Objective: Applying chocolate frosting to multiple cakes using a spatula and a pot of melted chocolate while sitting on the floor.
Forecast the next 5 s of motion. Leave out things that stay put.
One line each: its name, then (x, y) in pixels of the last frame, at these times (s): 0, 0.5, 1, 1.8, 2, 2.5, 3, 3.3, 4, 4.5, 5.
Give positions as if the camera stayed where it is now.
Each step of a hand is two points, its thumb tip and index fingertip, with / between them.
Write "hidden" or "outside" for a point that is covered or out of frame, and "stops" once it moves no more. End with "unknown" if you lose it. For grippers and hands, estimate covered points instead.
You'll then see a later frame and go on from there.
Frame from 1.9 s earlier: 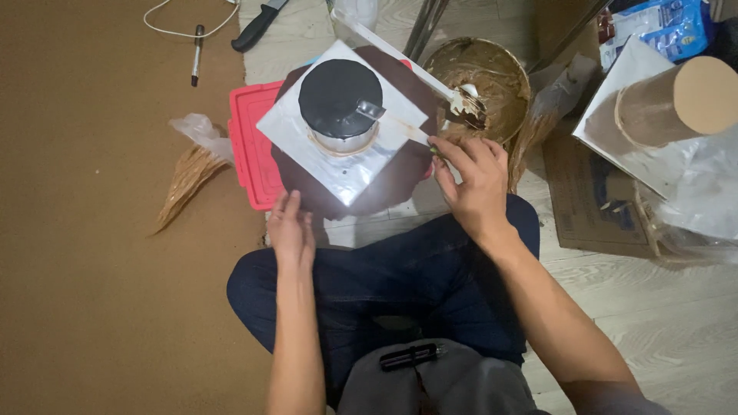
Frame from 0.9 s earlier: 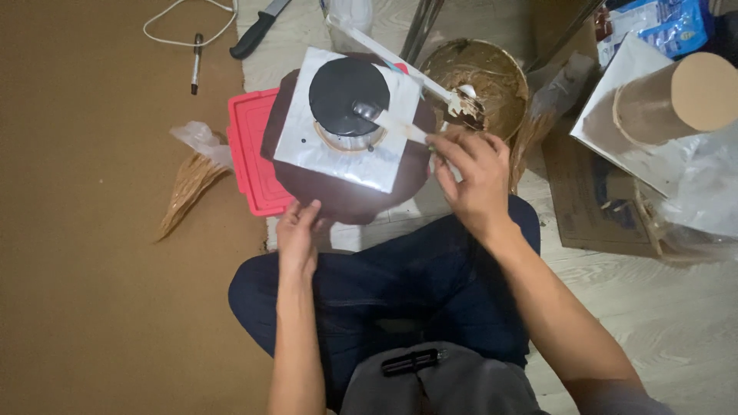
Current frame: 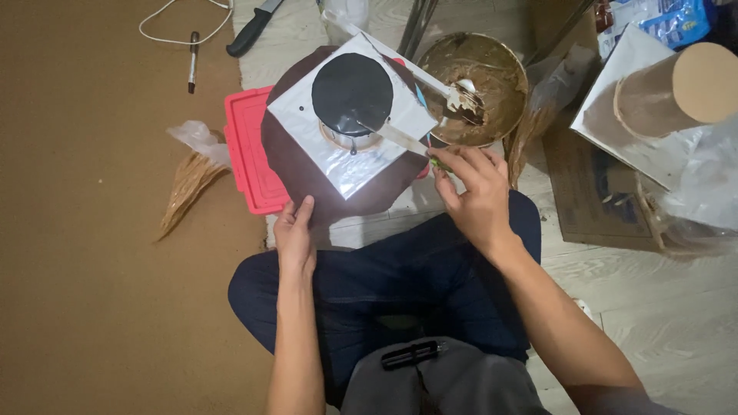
green-handled icing spatula: (427, 153) (446, 155) (420, 145) (407, 102) (419, 109) (467, 124) (610, 80) outside (478, 12) (490, 88) (487, 96)
left hand: (307, 199)/(303, 189) (307, 197)/(302, 187) (307, 201)/(302, 191) (290, 241)/(279, 224) (228, 213)/(209, 195) outside outside (232, 15)/(229, 19) (226, 75)/(212, 81) (211, 81)/(196, 86) (206, 83)/(193, 90)
right hand: (434, 166)/(429, 151) (454, 166)/(449, 153) (442, 144)/(422, 137) (445, 155)/(407, 117) (418, 157)/(417, 130) (486, 135)/(483, 119) (648, 89)/(644, 83) outside outside/(506, 2) (532, 68)/(518, 72) (525, 80)/(513, 84)

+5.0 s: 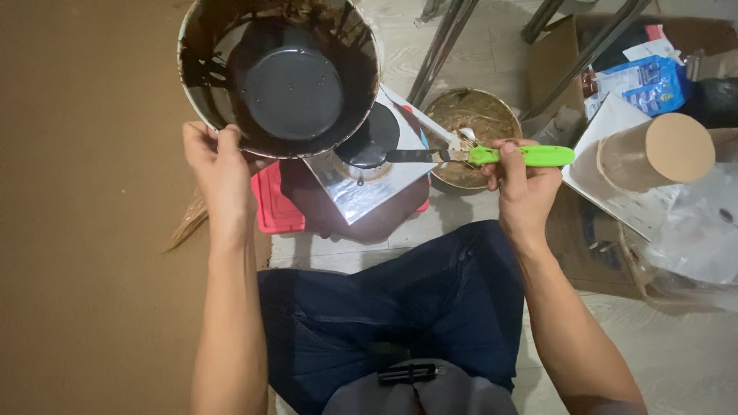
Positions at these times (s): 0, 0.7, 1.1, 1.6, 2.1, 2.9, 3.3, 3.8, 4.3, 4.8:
green-handled icing spatula: (475, 156) (491, 134) (443, 103) (412, 83) (414, 90) (454, 125) (447, 130) (476, 79) (387, 75) (387, 75)
metal pot of melted chocolate: (280, 67) (287, 73) (307, 76) (297, 78) (252, 101) (282, 103) (275, 108) (275, 110) (270, 122) (263, 114)
left hand: (231, 128)/(218, 133) (236, 127)/(225, 134) (250, 129)/(237, 135) (229, 140)/(214, 130) (177, 185)/(185, 171) (227, 150)/(220, 154) (227, 148)/(220, 152) (226, 144)/(218, 149) (224, 132)/(221, 138) (224, 137)/(218, 142)
right hand: (508, 145)/(498, 147) (524, 129)/(510, 129) (466, 101)/(460, 96) (451, 77)/(441, 77) (471, 84)/(449, 83) (472, 120)/(474, 116) (463, 128)/(465, 121) (505, 85)/(507, 69) (407, 123)/(420, 84) (366, 245)/(365, 210)

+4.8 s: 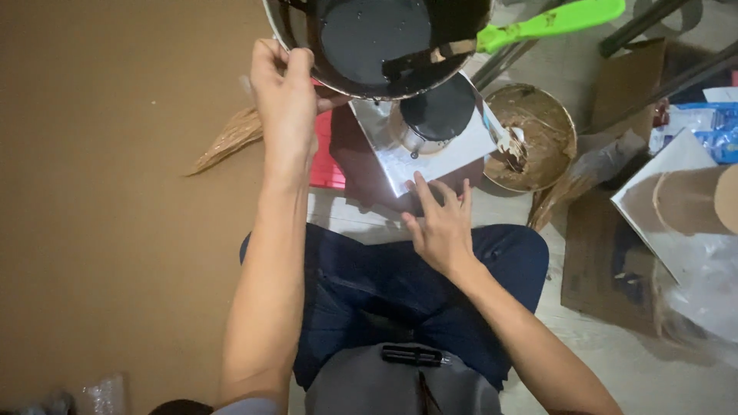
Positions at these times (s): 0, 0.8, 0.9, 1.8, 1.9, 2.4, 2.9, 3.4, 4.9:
green-handled icing spatula: (489, 39) (489, 39) (489, 39) (496, 44) (511, 43) (524, 96) (494, 125) (504, 125) (542, 128)
dark chocolate-topped cake on silver board: (429, 122) (404, 124) stops
metal pot of melted chocolate: (378, 32) (378, 34) (379, 30) (387, 32) (383, 31) (323, 23) (324, 41) (332, 44) (350, 31)
left hand: (305, 56)/(297, 60) (304, 55)/(294, 57) (300, 51)/(291, 57) (311, 60)/(301, 67) (308, 64)/(298, 69) (262, 50)/(252, 55) (263, 61)/(254, 64) (270, 65)/(261, 67) (281, 62)/(275, 61)
right hand: (405, 215)/(416, 178) (470, 149)/(483, 101) (472, 139)/(482, 85) (547, 26)/(539, 29) (561, 38)/(545, 36) (579, 91)/(566, 87) (538, 118)/(531, 118) (549, 120)/(542, 120) (587, 133)/(583, 127)

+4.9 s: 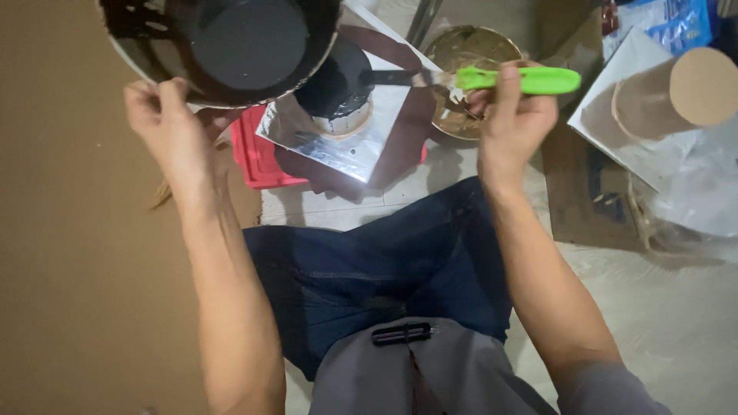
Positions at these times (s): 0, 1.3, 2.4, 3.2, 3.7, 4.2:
green-handled icing spatula: (464, 78) outside outside outside (559, 128) (472, 176)
metal pot of melted chocolate: (225, 35) outside hidden outside hidden hidden
left hand: (175, 87)/(169, 86) outside unknown
right hand: (515, 69)/(513, 63) outside outside outside (549, 174)/(566, 146) (485, 206)/(500, 160)

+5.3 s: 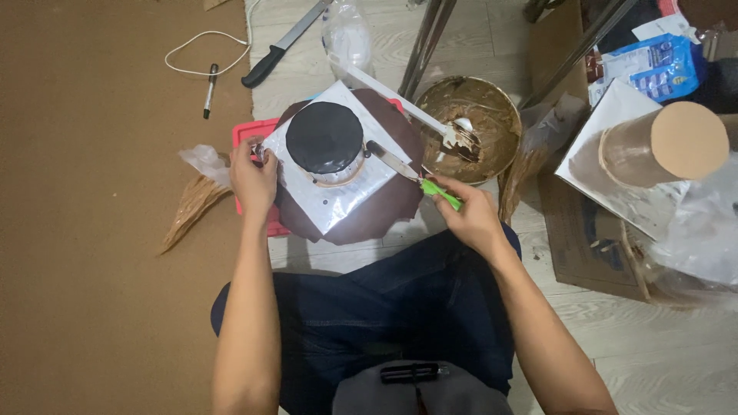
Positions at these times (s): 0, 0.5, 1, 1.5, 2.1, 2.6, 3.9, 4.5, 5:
green-handled icing spatula: (424, 184) (434, 209) (532, 105) (732, 5) (480, 198) (454, 194) (441, 198) (444, 209) (543, 104)
dark chocolate-topped cake on silver board: (330, 153) (329, 152) (324, 159) (321, 163) (347, 142) (355, 152) (354, 146) (350, 142) (339, 141)
left hand: (269, 155)/(261, 141) (268, 156)/(261, 144) (265, 179)/(254, 169) (261, 176)/(250, 168) (278, 183)/(270, 175) (275, 122)/(295, 118) (265, 134)/(290, 127) (271, 173)/(280, 157) (308, 226)/(294, 202)
right hand: (435, 199)/(429, 179) (449, 213)/(440, 200) (546, 124)/(532, 110) outside (490, 220)/(498, 192) (462, 215)/(463, 186) (454, 214)/(449, 195) (461, 224)/(453, 205) (556, 141)/(552, 103)

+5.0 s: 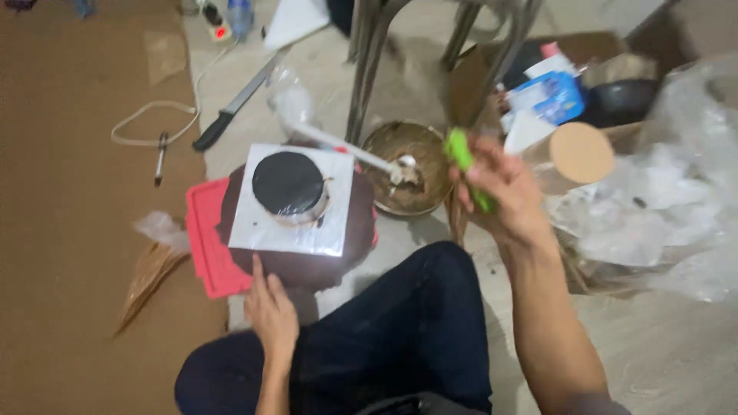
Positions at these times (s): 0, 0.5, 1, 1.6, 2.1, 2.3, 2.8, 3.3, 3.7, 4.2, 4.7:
green-handled icing spatula: (458, 145) (605, 4) (454, 165) (382, 213) (394, 196) (386, 198) (486, 250) (720, 391) outside (707, 377) (542, 300)
dark chocolate-topped cake on silver board: (292, 195) (294, 195) (294, 195) (299, 194) (301, 193) (296, 194) (359, 229) (618, 286) (662, 331) (626, 292) (379, 230)
left hand: (274, 277)/(258, 256) (281, 281)/(260, 261) (270, 260)/(257, 248) (245, 233)/(240, 232) (250, 243)/(247, 237) (245, 258)/(239, 241) (287, 296)/(279, 262) (470, 297)/(467, 262) (518, 321)/(520, 288) (482, 304)/(477, 271) (304, 294)/(303, 261)
right hand: (474, 174)/(466, 144) (626, 35)/outside (460, 189)/(456, 175) (369, 246)/(372, 230) (361, 224)/(377, 211) (362, 229)/(374, 215) (447, 288)/(460, 263) (627, 374)/(652, 376) (650, 412)/(675, 411) (648, 368)/(662, 366) (509, 313)/(505, 295)

